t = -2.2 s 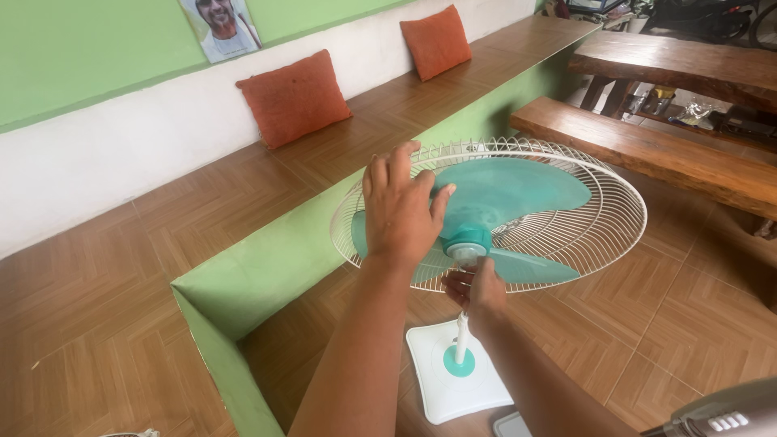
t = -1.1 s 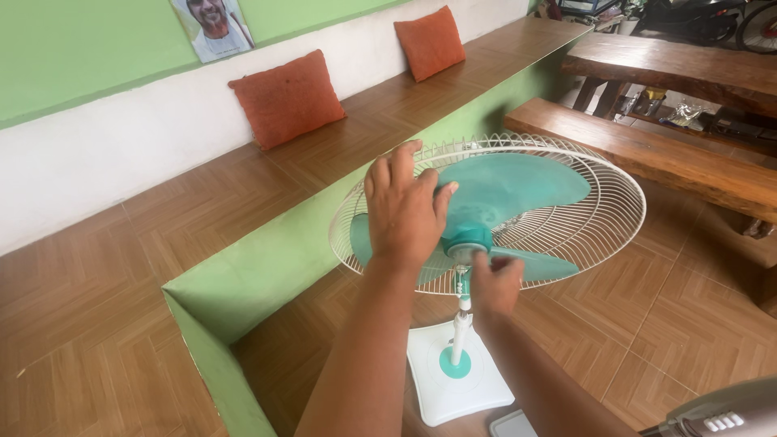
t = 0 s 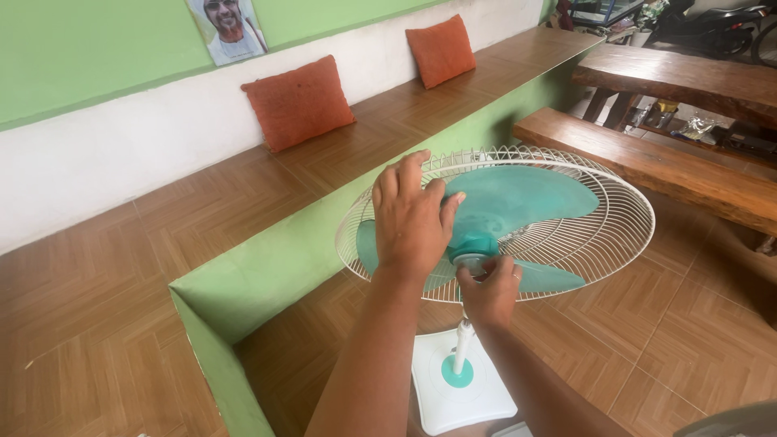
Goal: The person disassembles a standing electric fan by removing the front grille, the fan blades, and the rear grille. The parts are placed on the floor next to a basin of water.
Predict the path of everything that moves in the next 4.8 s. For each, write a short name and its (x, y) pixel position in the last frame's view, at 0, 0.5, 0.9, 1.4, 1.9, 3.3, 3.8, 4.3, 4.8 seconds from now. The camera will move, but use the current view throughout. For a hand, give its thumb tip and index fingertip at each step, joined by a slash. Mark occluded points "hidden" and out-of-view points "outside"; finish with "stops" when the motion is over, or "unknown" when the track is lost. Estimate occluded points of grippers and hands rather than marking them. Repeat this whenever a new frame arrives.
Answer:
white plastic blade cap: (471, 263) (472, 264) (472, 264) (470, 266) (473, 261) (475, 268) (474, 271) (479, 274) (481, 290)
left hand: (459, 196)/(439, 199) (460, 197)/(440, 198) (460, 197)/(439, 200) (462, 197)/(442, 198) (464, 195)/(444, 194) (463, 198)/(443, 200) (462, 203)/(440, 205) (443, 215)/(419, 216) (437, 228)/(413, 213)
right hand: (463, 267)/(486, 267) (473, 269)/(497, 273) (478, 264)/(483, 270) (460, 279)/(485, 266) (485, 264)/(485, 270) (464, 269)/(491, 267) (481, 265)/(486, 275) (498, 277)/(470, 286) (498, 290)/(469, 299)

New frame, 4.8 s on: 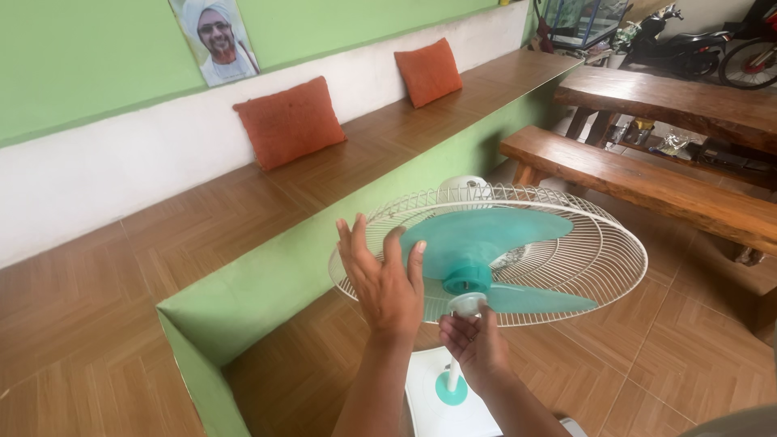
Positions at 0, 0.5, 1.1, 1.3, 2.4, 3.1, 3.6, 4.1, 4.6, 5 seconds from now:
white plastic blade cap: (467, 305) (449, 323) (385, 376) (348, 382) (133, 407) (92, 388) (101, 374) (146, 400) (151, 425) (151, 434)
left hand: (422, 244)/(399, 230) (408, 279)/(367, 253) (347, 395)/(322, 377) (316, 419)/(290, 399) outside outside/(54, 435) (103, 417)/(77, 411) outside outside outside
right hand: (484, 305)/(457, 314) (462, 318)/(444, 333) (392, 381)/(389, 370) (356, 390)/(353, 373) (135, 415)/(142, 388) (94, 397)/(103, 374) (105, 380)/(107, 362) (150, 403)/(146, 390) (154, 428)/(146, 416) (158, 433)/(148, 425)

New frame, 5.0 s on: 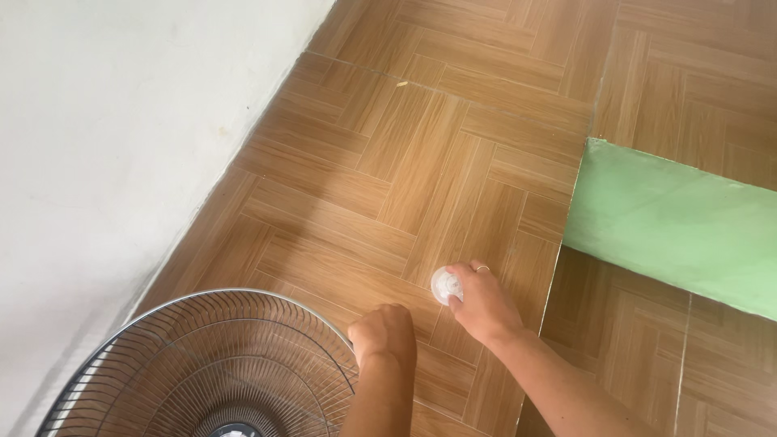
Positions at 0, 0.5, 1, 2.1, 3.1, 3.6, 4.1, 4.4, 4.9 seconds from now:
white plastic blade cap: (446, 285) (454, 287) (452, 304) stops
left hand: (397, 334)/(395, 329) (425, 326)/(417, 284) (466, 361)/(433, 312) outside outside unknown
right hand: (453, 298)/(451, 269) (461, 293)/(468, 260) (490, 312)/(494, 290) outside unknown

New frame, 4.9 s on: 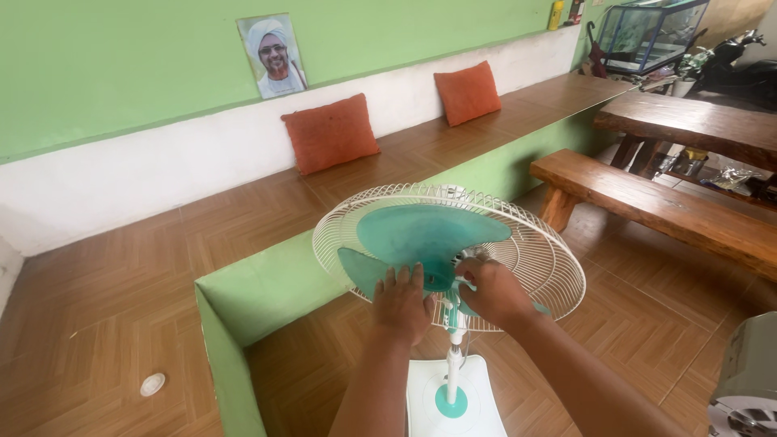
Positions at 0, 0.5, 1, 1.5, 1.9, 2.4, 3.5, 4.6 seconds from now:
teal three-blade fan propeller: (433, 272) (431, 272) (434, 276) (436, 284) (437, 288) (437, 284) (429, 274) (423, 292)
left hand: (431, 297)/(415, 263) (414, 315)/(396, 276) (410, 310)/(403, 275) (424, 301)/(408, 292) (424, 302)/(411, 284) (427, 296)/(415, 270) (422, 289)/(403, 257) (412, 310)/(404, 276)
right hand: (463, 290)/(459, 272) (477, 304)/(472, 283) (481, 303)/(471, 295) (486, 308)/(473, 298) (479, 311)/(474, 297) (460, 278)/(468, 272) (482, 192)/(461, 176) (481, 192)/(459, 178)

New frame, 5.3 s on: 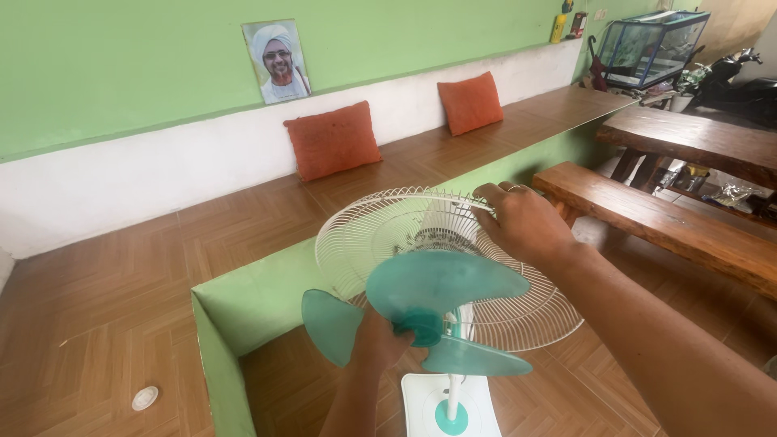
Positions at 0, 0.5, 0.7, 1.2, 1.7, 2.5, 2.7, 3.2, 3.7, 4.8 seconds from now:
teal three-blade fan propeller: (418, 328) (390, 333) (370, 344) (326, 351) (266, 332) (172, 331) (157, 328) (118, 318) (89, 333) (69, 335)
left hand: (411, 334)/(397, 290) (386, 337)/(369, 304) (369, 349)/(356, 312) (323, 354)/(316, 332) (264, 338)/(255, 326) (174, 341)/(156, 323) (159, 339)/(141, 325) (117, 330)/(94, 325) (96, 347)/(79, 351) (66, 346)/(55, 354)
right hand: (477, 212)/(480, 194) (429, 217)/(433, 189) (405, 223)/(405, 198) (351, 247)/(343, 225) (302, 253)/(285, 207) (223, 262)/(209, 195) (211, 255)/(195, 194) (177, 262)/(163, 227) (161, 284)/(155, 283) (117, 278)/(97, 276)

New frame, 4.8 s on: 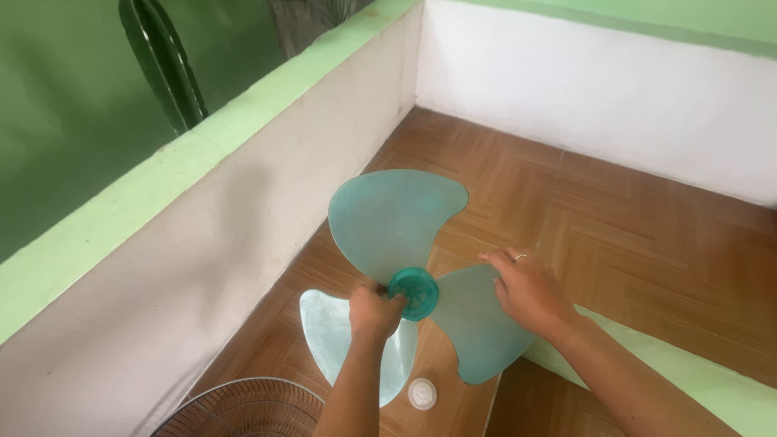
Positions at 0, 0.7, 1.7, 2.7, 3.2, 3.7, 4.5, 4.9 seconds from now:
teal three-blade fan propeller: (413, 294) (388, 284) (375, 304) (363, 308) stops
left hand: (402, 299)/(389, 290) (381, 292)/(372, 294) (376, 313)/(368, 313) (410, 296)/(405, 297) (441, 299)/(436, 300) (514, 319)/(494, 310) outside/(610, 412) outside
right hand: (501, 282)/(485, 257) (443, 294)/(421, 266) (426, 308)/(407, 286) (463, 303)/(446, 271) (503, 314)/(480, 284) (555, 355)/(534, 313) outside/(715, 434) outside

